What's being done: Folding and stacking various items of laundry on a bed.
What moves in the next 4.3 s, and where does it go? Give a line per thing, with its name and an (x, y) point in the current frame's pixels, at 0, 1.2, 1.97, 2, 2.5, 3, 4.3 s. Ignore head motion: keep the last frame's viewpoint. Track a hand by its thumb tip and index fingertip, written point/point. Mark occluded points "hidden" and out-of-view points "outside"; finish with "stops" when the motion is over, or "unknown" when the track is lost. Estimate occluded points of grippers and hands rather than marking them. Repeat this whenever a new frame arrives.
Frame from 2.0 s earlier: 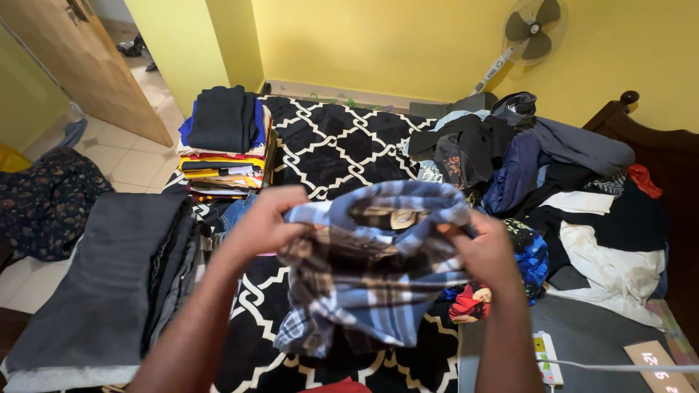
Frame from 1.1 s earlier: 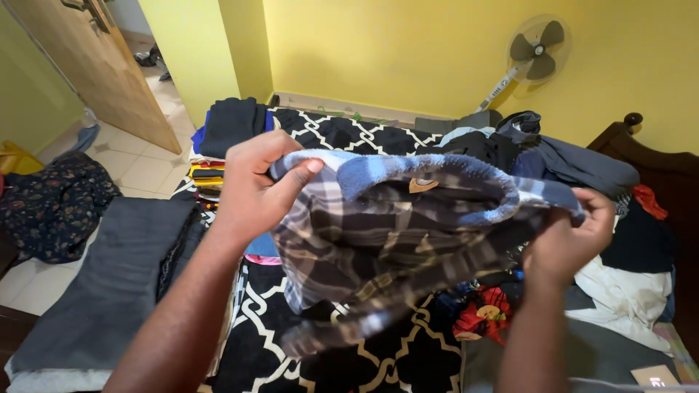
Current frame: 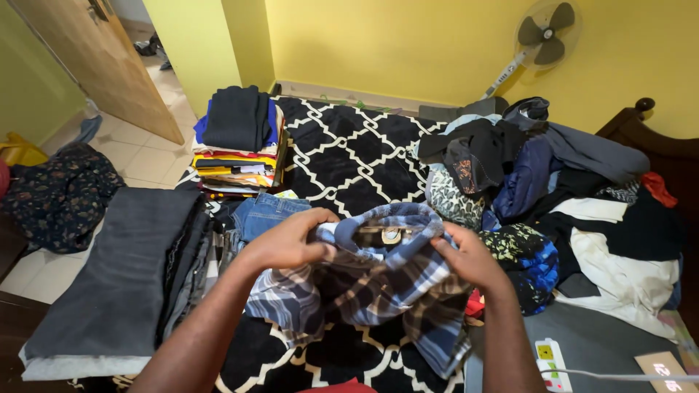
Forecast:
blue plaid fleece shirt: (369, 278) (372, 292) (368, 278) (368, 273) (367, 216) (339, 195) (309, 200)
left hand: (325, 255)/(338, 235) (384, 234)/(373, 254) (379, 230)/(382, 208) (383, 222)/(384, 200) (391, 125)/(384, 102) (390, 113)/(388, 46) (305, 92)/(279, 66)
right hand: (436, 252)/(421, 245) (379, 243)/(383, 243) (401, 249)/(406, 224) (403, 245)/(412, 221) (417, 230)/(414, 211) (367, 272)/(366, 256) (439, 261)/(439, 261)

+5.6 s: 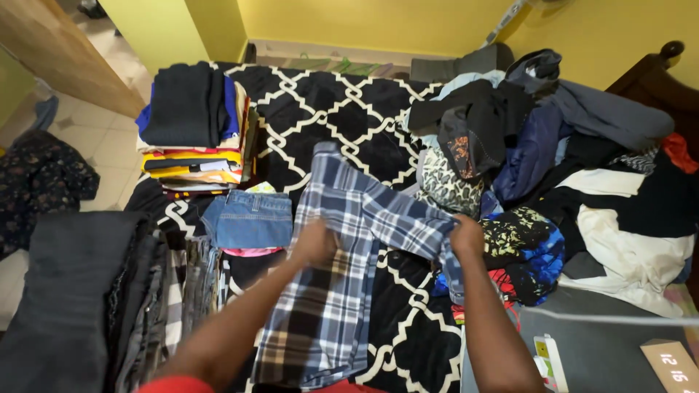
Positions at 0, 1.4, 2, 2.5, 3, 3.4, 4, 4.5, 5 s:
blue plaid fleece shirt: (339, 257) (325, 259) (318, 265) (311, 270) (317, 272) (307, 281) (306, 284) (306, 282) (299, 285)
left hand: (338, 251)/(329, 235) (316, 302)/(326, 304) (303, 346)/(284, 331) (301, 335)/(296, 320) (291, 349)/(291, 336) (278, 339)/(277, 330) (299, 349)/(300, 344) (301, 355)/(300, 347) (295, 348)/(297, 342)
right hand: (460, 226)/(453, 219) (343, 286)/(349, 281) (340, 296)/(338, 288) (314, 347)/(309, 343) (348, 325)/(353, 312) (318, 339)/(309, 335) (313, 352)/(304, 348) (316, 349)/(314, 341) (301, 355)/(297, 367)

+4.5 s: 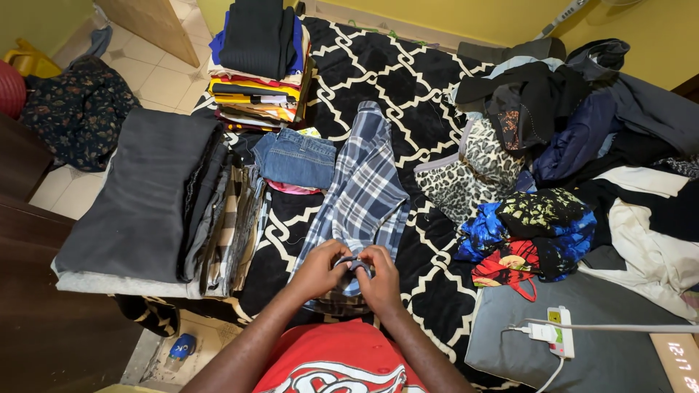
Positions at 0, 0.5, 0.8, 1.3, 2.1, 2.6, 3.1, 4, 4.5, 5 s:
left hand: (349, 265)/(349, 258) (346, 257)/(347, 254) (348, 270)/(348, 261) (352, 265)/(357, 255) (354, 249)/(363, 243) (330, 257)/(331, 254) (329, 269)/(326, 266) (331, 241)/(339, 245) (326, 240)/(335, 239) (324, 296)/(324, 296)
right hand: (360, 265)/(361, 256) (352, 263)/(349, 270) (358, 267)/(355, 262) (360, 262)/(362, 247) (361, 250)/(365, 234) (410, 238)/(414, 226) (373, 265)/(375, 261) (360, 253)/(359, 250) (347, 261)/(347, 256) (417, 243)/(426, 245)

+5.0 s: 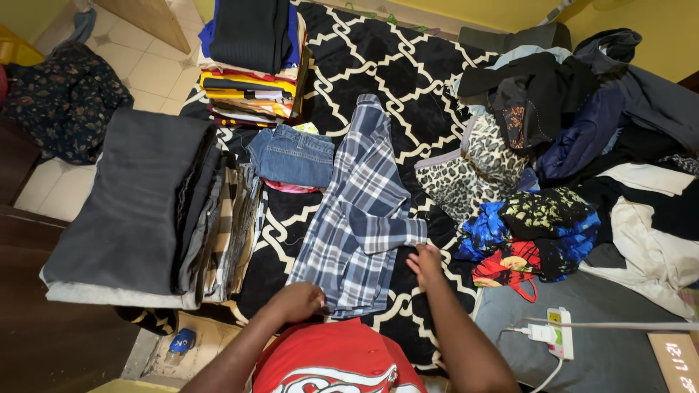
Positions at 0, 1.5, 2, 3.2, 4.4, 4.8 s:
blue plaid fleece shirt: (355, 213) (357, 212) (358, 212) (360, 215) (372, 219) (374, 222)
left hand: (321, 303)/(322, 302) (314, 284)/(309, 276) (324, 267)/(298, 252) (323, 277)/(319, 273) (344, 273)/(350, 282) (363, 254)/(359, 249)
right hand: (416, 244)/(425, 245) (336, 279)/(348, 275) (335, 276)/(347, 281) (380, 280)/(385, 274) (353, 312)/(359, 275) (362, 310)/(360, 297)

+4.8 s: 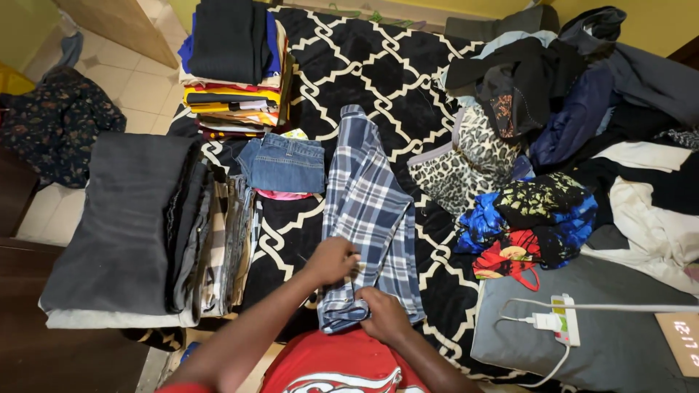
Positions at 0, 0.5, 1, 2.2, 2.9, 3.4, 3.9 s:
blue plaid fleece shirt: (366, 224) (370, 242) (364, 238) (370, 244) (372, 259) (375, 233) (374, 238)
left hand: (358, 257)/(354, 251) (380, 306)/(386, 299) (322, 248)/(343, 258) (355, 247)/(356, 229) (331, 247)/(342, 258) (349, 241)/(343, 243) (344, 243)/(330, 253)
right hand: (360, 313)/(357, 300) (374, 335)/(363, 315) (382, 237)/(384, 214) (369, 303)/(354, 279) (364, 251)/(362, 234) (350, 260)/(358, 236) (412, 248)/(433, 249)

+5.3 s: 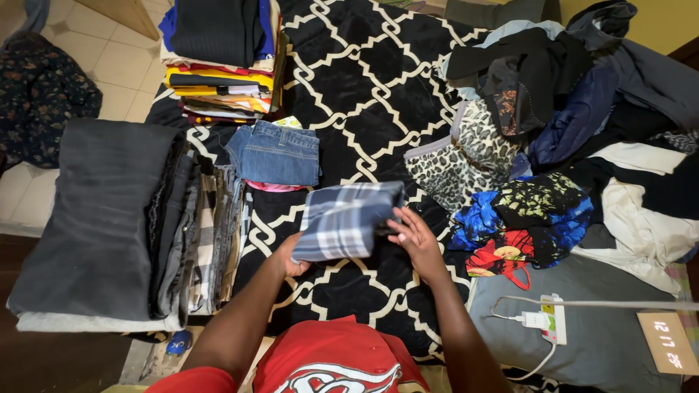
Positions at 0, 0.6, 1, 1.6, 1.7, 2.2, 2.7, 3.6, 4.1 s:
blue plaid fleece shirt: (347, 222) (349, 219) (354, 233) (366, 252) (364, 252) (363, 250) (361, 253) (360, 254) (355, 258)
left hand: (313, 231)/(312, 244) (315, 233)/(310, 243) (315, 237)/(324, 253) (318, 250)/(325, 256) (314, 250)/(317, 258) (332, 241)/(315, 240) (328, 251)/(324, 254) (333, 260)/(343, 264) (330, 268)/(336, 263)
right hand: (399, 237)/(403, 207) (377, 221)/(373, 216) (374, 254)/(370, 245) (409, 296)/(403, 292) (428, 274)/(417, 278) (397, 240)/(404, 240) (413, 260)/(407, 284) (397, 272)/(400, 265) (385, 285)/(380, 280)

